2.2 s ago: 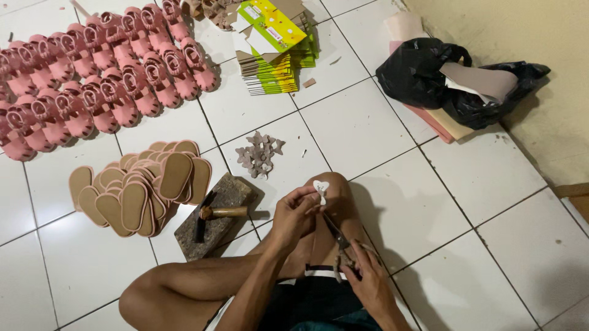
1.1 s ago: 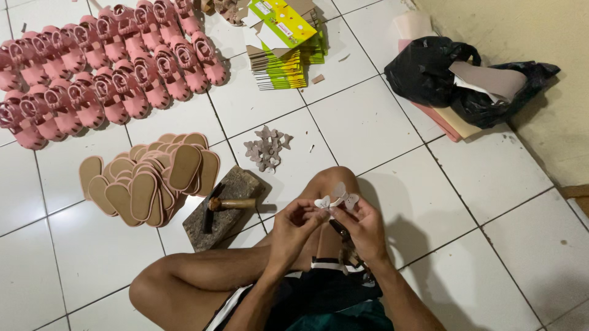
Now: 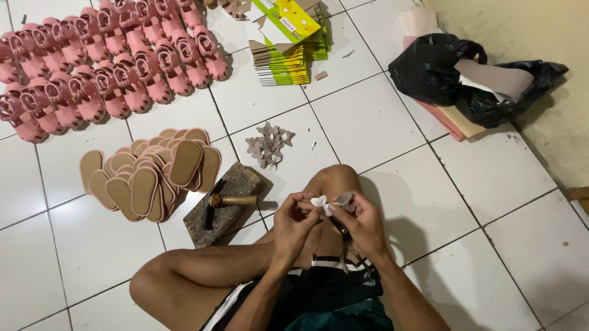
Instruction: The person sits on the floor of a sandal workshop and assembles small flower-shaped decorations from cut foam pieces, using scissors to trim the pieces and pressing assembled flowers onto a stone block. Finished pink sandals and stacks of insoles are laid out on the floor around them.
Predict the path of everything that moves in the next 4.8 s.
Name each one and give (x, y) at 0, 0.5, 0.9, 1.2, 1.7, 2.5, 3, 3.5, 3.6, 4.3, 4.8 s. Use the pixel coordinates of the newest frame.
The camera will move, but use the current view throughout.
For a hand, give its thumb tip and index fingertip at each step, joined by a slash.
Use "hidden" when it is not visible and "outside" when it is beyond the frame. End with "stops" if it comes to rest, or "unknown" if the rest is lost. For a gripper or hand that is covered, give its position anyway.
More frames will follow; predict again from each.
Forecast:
grey butterfly-shaped foam cutout: (345, 200) (339, 209) (340, 212) (341, 210) (345, 204) (342, 210) (341, 203) (334, 211) (334, 208) (325, 206) (324, 208)
grey butterfly-shaped foam cutout: (321, 204) (318, 200) (321, 201) (322, 201) (325, 208) (321, 201) (318, 202) (318, 209) (319, 209) (308, 214) (307, 213)
left hand: (320, 209)/(315, 196) (319, 205)/(309, 193) (322, 208)/(309, 188) (322, 212)/(299, 181) (321, 211)/(325, 206) (319, 214)/(318, 204) (316, 211)/(320, 209) (317, 221)/(318, 215) (317, 220)/(316, 213) (309, 219)/(305, 209) (308, 219)/(308, 209)
right hand: (332, 207)/(333, 203) (330, 210)/(334, 202) (332, 212)/(336, 204) (332, 211)/(335, 203) (335, 209)/(338, 204) (330, 209)/(335, 202) (331, 208)/(335, 199) (326, 212)/(330, 207) (326, 213)/(329, 207) (318, 213)/(319, 204) (318, 216)/(317, 204)

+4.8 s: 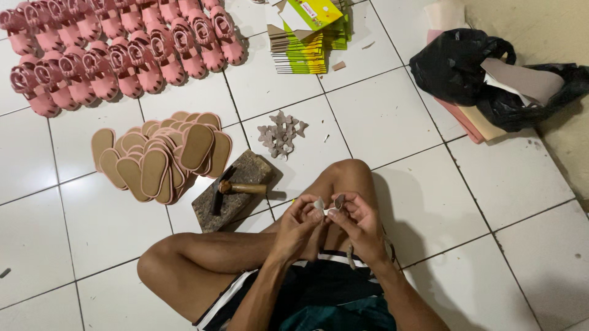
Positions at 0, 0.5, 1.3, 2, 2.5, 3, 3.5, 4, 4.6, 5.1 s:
scissors with wrapped handles: (352, 247) (352, 247) (347, 226) (371, 254) (374, 256) (359, 250) (352, 248) stops
grey butterfly-shaped foam cutout: (338, 203) (337, 201) (308, 194) (353, 203) (362, 210) (345, 213) (342, 216) (333, 217) (344, 212) (357, 197)
grey butterfly-shaped foam cutout: (319, 207) (321, 202) (306, 205) (349, 214) (353, 219) (339, 224) (331, 222) (325, 218) (331, 210) (336, 211)
left hand: (320, 213)/(321, 203) (319, 215)/(322, 209) (303, 206)/(304, 202) (344, 213)/(345, 208) (349, 217)/(348, 212) (334, 227)/(337, 222) (325, 224)/(329, 210) (328, 222)/(325, 213) (336, 212)/(338, 211) (337, 222)/(332, 212)
right hand: (331, 212)/(331, 199) (331, 208)/(332, 196) (340, 220)/(343, 208) (367, 264)/(364, 264) (366, 262)/(367, 265) (354, 268)/(367, 245) (349, 218)/(346, 211) (341, 216)/(333, 211) (345, 210)/(348, 199) (362, 227)/(370, 214)

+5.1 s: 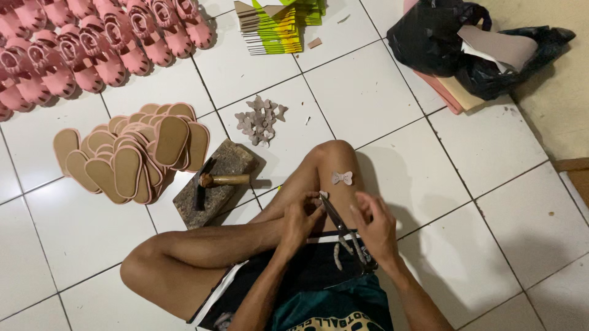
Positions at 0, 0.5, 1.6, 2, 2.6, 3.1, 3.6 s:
scissors with wrapped handles: (342, 230) (362, 239) (342, 241) (354, 247) (367, 233) (352, 224) (335, 215)
grey butterfly-shaped foam cutout: (342, 178) (342, 178) (342, 178) (342, 178) (334, 130) (328, 125) (328, 125)
grey butterfly-shaped foam cutout: (323, 195) (309, 192) (302, 205) (312, 192) (321, 132) (320, 123) (320, 123)
joined pair of grey butterfly cutouts: hidden hidden hidden hidden hidden (258, 123) (288, 139)
left hand: (324, 206)/(319, 196) (310, 205)/(310, 190) (300, 209)/(298, 200) (313, 193)/(308, 184) (328, 131)/(316, 120) (280, 131)/(258, 115) (281, 143)/(283, 141)
right hand: (350, 208)/(356, 194) (347, 251)/(352, 236) (333, 252)/(339, 248) (352, 259)/(354, 270) (365, 243)/(358, 253) (347, 232)/(346, 245) (328, 221)/(328, 231)

